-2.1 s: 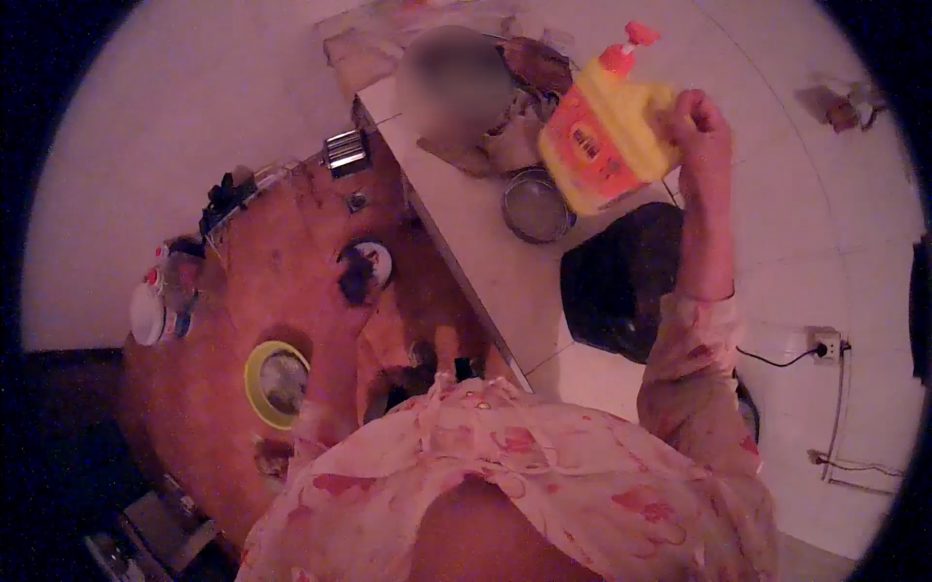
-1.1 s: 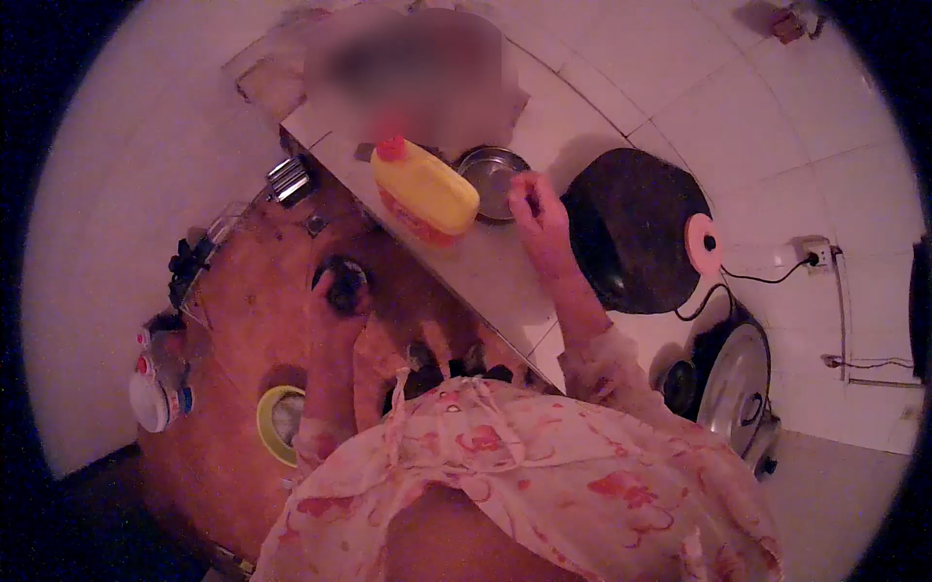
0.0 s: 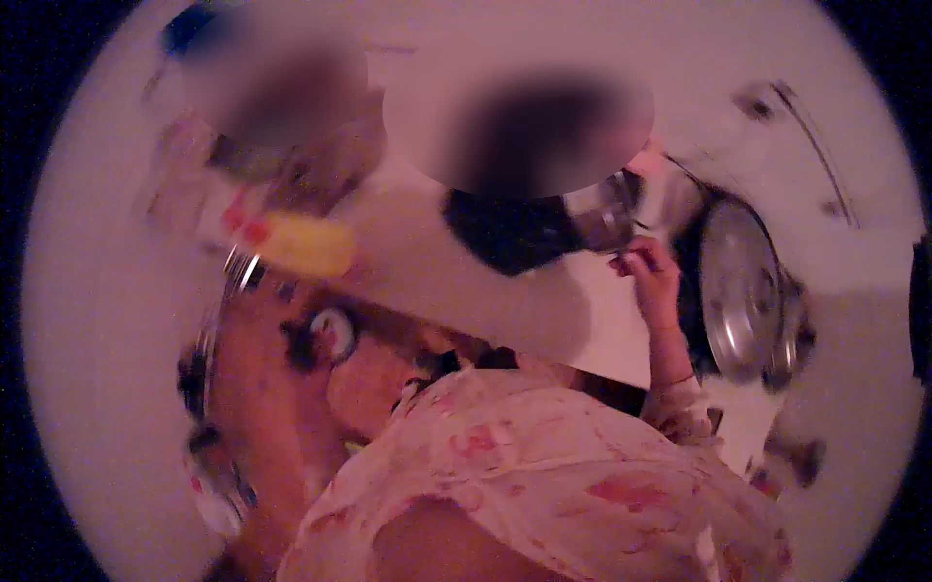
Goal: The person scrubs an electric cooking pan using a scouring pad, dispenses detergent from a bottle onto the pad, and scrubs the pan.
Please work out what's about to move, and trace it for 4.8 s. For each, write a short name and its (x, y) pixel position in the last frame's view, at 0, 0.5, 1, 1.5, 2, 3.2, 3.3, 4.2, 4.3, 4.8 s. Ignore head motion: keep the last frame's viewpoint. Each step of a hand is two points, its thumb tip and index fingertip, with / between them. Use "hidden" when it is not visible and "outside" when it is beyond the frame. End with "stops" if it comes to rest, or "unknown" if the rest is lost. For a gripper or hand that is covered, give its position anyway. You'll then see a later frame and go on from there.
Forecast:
round metal sieve: (603, 211) (696, 388) (722, 394) (727, 380) stops
dark steel wool scouring pad: (301, 345) (310, 350) (311, 358) (306, 398) (244, 312) (215, 256) (219, 250) (211, 243) (217, 237) (218, 237)
left hand: (292, 334)/(308, 326) (372, 339)/(380, 339) (339, 325)/(334, 321) (323, 321)/(309, 311) (224, 309)/(233, 302) (197, 240)/(209, 234) (201, 238)/(212, 231) (192, 234)/(206, 221) (195, 228)/(208, 213) (198, 230)/(209, 215)
right hand: (630, 250)/(632, 245) (681, 422)/(683, 421) (711, 402)/(713, 411) (717, 364)/(722, 364) (383, 206)/(373, 177) (210, 225)/(231, 212) (215, 219)/(234, 206) (229, 200)/(238, 193) stops

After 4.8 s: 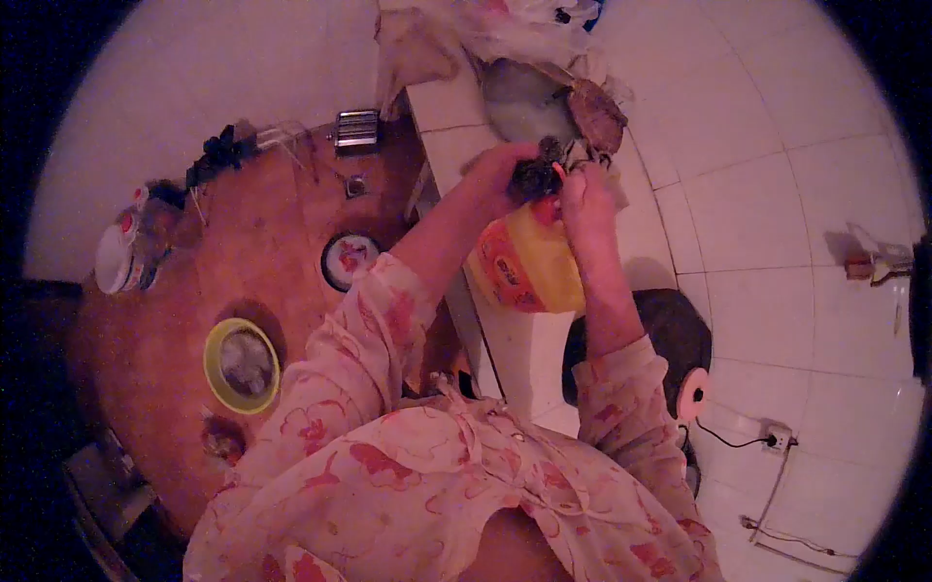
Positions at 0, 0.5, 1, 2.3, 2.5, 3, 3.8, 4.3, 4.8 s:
dark steel wool scouring pad: (536, 173) (536, 172) (543, 172) (564, 359) (596, 385) (614, 399) (621, 359) (615, 385) (618, 364)
left hand: (535, 146)/(553, 154) (537, 144)/(556, 154) (543, 158)/(556, 151) (574, 372)/(575, 336) (604, 397)/(599, 376) (612, 398)/(613, 397) (618, 369)/(617, 369) (611, 388)/(608, 388) (614, 369)/(612, 369)
right hand: (571, 175)/(575, 178) (569, 175)/(573, 172) (573, 174)/(578, 170) (617, 355)/(638, 340) (631, 409)/(639, 403) (626, 412)/(631, 404) (618, 393)/(622, 388) stops

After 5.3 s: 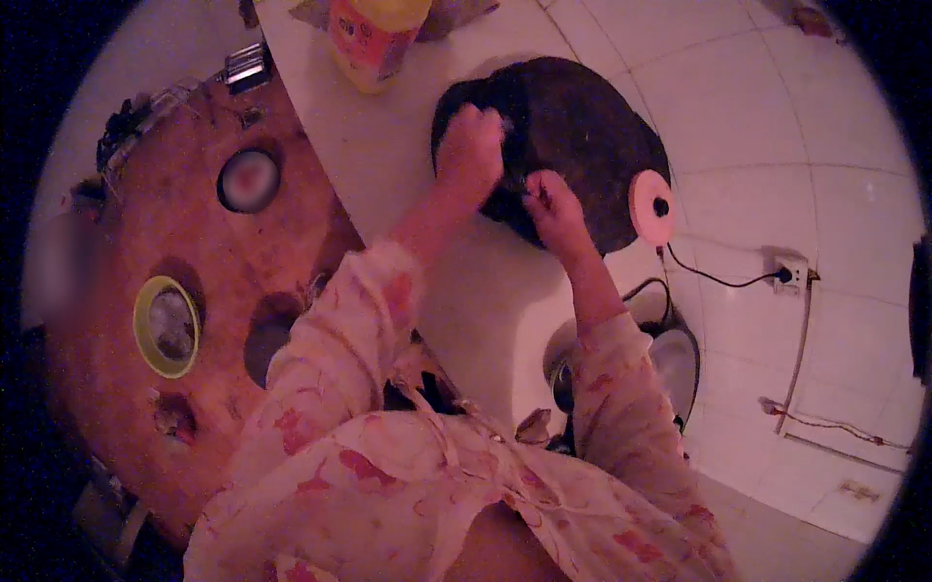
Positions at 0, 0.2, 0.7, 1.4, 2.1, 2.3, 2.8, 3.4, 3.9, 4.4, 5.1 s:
dark steel wool scouring pad: (502, 127) (514, 150) (515, 152) (514, 148) (494, 136) (489, 132) (475, 125) (509, 178) (490, 127) (504, 169) (480, 131)
left hand: (494, 133)/(492, 131) (505, 150)/(504, 149) (508, 166)/(506, 163) (499, 149)/(500, 146) (513, 125)/(513, 121) (521, 166)/(520, 160) (476, 139)/(474, 139) (499, 181)/(501, 179) (487, 141)/(485, 144) (491, 169)/(487, 170) (473, 133)/(473, 134)

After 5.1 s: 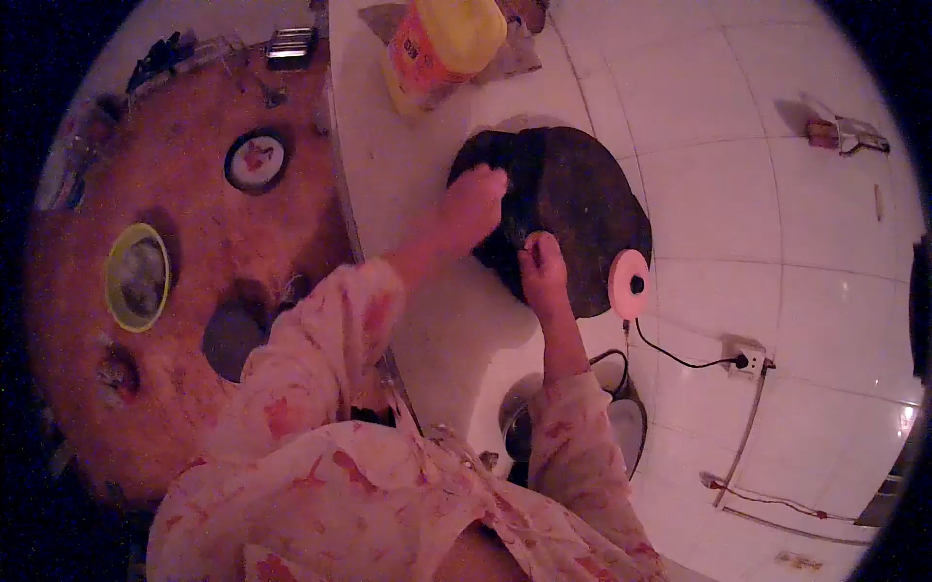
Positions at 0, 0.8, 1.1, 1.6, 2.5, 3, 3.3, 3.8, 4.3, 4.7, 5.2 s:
dark steel wool scouring pad: (502, 182) hidden hidden hidden (495, 193) (517, 246) (511, 241) (518, 196) (524, 236) (521, 235) (521, 204)
left hand: (496, 182)/(495, 183) (499, 145)/(496, 142) (508, 133)/(508, 128) (510, 126)/(512, 125) (489, 197)/(491, 196) (511, 256)/(507, 254) (506, 239)/(500, 242) (515, 196)/(511, 196) (517, 240)/(515, 238) (514, 238)/(509, 234) (518, 205)/(513, 201)

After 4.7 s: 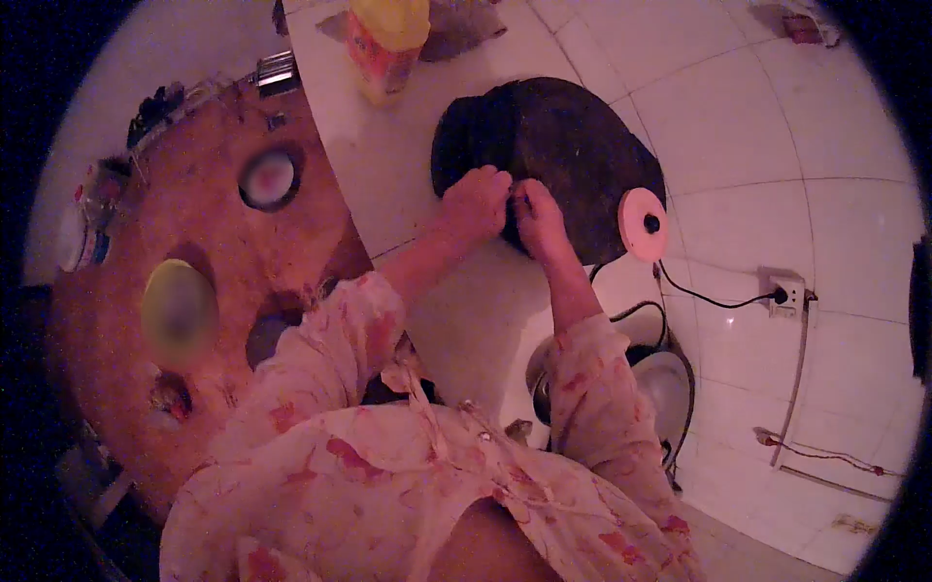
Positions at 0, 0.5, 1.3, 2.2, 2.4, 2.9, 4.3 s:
dark steel wool scouring pad: (510, 186) (502, 156) (505, 195) (504, 186) (505, 159) (508, 199) (499, 178)
left hand: (503, 190)/(498, 188) (499, 157)/(495, 155) (490, 201)/(490, 196) (503, 186)/(496, 186) (497, 156)/(493, 156) (505, 201)/(498, 200) (502, 186)/(496, 187)

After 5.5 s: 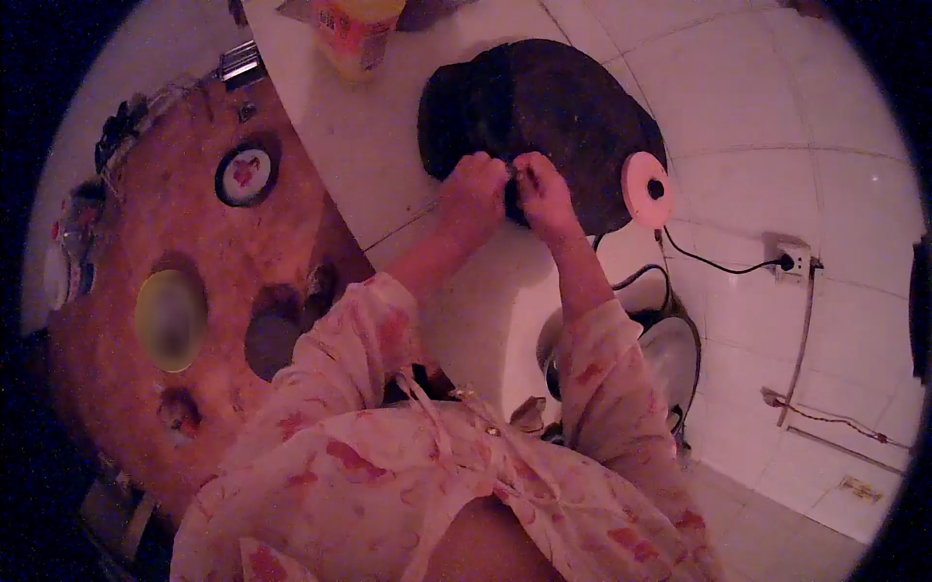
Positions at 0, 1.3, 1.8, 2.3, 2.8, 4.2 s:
dark steel wool scouring pad: (508, 170) (490, 129) (467, 90) (470, 97) (489, 139) (493, 154)
left hand: (501, 175)/(495, 177) (491, 133)/(487, 131) (465, 94)/(456, 95) (468, 104)/(461, 107) (483, 147)/(478, 148) (494, 153)/(487, 154)

